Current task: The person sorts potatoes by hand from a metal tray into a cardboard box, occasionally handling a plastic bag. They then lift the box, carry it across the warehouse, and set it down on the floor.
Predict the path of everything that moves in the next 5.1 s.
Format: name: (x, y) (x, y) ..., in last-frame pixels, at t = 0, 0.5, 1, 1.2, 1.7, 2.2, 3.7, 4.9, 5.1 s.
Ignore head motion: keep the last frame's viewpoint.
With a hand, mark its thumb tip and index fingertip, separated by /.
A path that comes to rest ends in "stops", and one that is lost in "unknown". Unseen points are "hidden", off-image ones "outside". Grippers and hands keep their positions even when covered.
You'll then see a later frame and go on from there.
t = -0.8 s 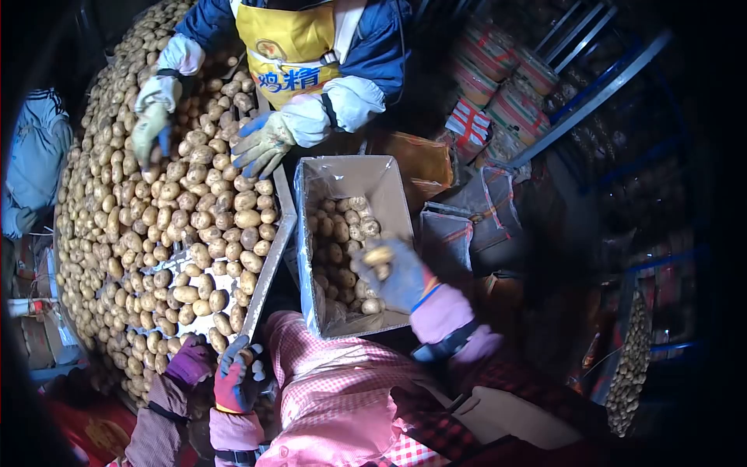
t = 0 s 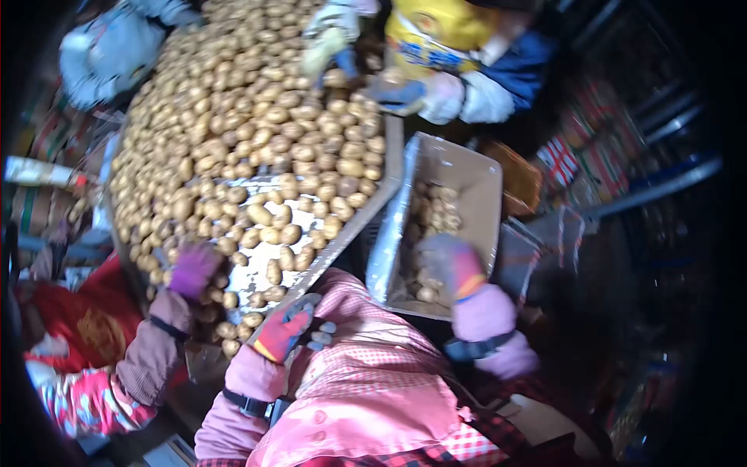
left hand: (305, 311)/(319, 300) (263, 310)/(281, 302) (242, 318)/(261, 311) (240, 319)/(260, 314) (240, 316)/(258, 312) (241, 313)/(264, 313) (248, 321)/(262, 318) (252, 344)/(255, 324) (261, 321)/(239, 295)
right hand: (435, 250)/(426, 248) (528, 253)/(532, 254) (353, 200)/(356, 158) (286, 220)/(299, 171) (275, 106)/(277, 84) (220, 253)/(208, 234) (204, 229)/(188, 219) (288, 249)/(274, 218) (321, 223)/(316, 194)

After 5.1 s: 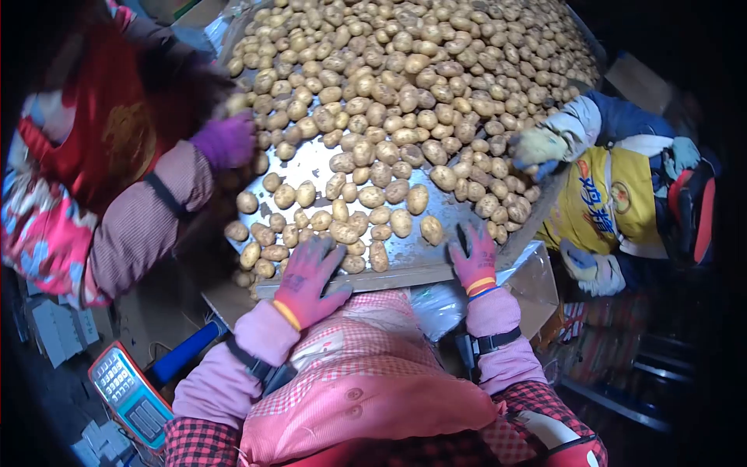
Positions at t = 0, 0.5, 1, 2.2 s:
left hand: (347, 293)/(345, 251) (342, 263)/(340, 227) (347, 275)/(353, 239) (342, 281)/(346, 255)
right hand: (449, 247)/(463, 222) (468, 246)/(478, 221) (390, 248)/(406, 210) (407, 216)/(434, 191)

